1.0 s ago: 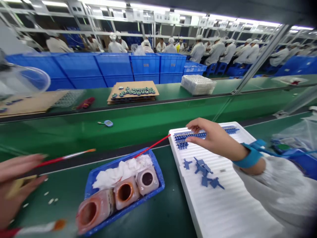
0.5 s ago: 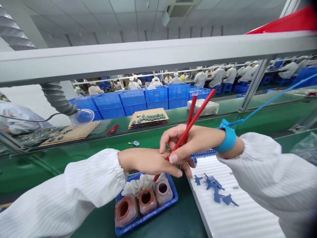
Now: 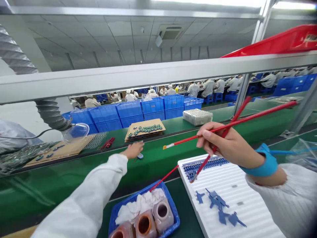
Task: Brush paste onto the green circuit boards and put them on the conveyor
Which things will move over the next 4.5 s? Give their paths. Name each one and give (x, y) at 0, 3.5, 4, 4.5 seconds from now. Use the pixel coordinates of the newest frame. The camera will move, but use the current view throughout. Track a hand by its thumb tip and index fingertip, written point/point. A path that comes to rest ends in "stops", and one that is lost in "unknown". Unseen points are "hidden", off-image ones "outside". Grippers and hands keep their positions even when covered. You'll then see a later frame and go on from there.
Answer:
pair of red-handled brushes: (220, 131) hidden hidden (231, 197)
green circuit board with wires: (140, 156) (178, 214) (177, 211) outside
left hand: (147, 144)/(148, 146) outside/(175, 216) outside/(175, 217) unknown

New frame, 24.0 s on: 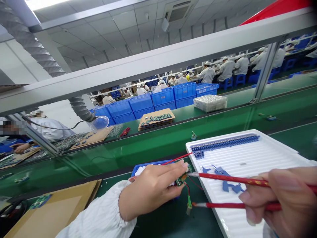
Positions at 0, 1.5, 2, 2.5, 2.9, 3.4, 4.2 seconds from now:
pair of red-handled brushes: hidden hidden hidden hidden (164, 162) (149, 173) (154, 159)
green circuit board with wires: (182, 176) (189, 192) (174, 159) (149, 144) stops
left hand: (181, 185)/(191, 168) (188, 205)/(198, 190) (174, 165)/(177, 156) (151, 145)/(150, 142) (125, 142)/(122, 146) (105, 152)/(98, 163) (104, 160)/(99, 168)

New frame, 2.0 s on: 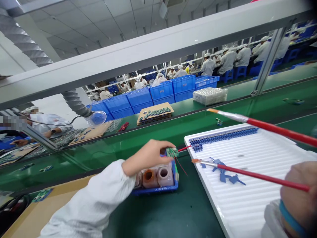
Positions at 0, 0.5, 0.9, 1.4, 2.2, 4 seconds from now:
pair of red-handled brushes: hidden hidden (161, 156) (146, 167) (152, 153) (151, 179)
green circuit board with wires: (171, 153) (146, 138) stops
left hand: (171, 158)/(175, 149) (150, 140)/(149, 136) (123, 137)/(120, 141) (103, 148)/(97, 158) (102, 155)/(98, 163) unknown

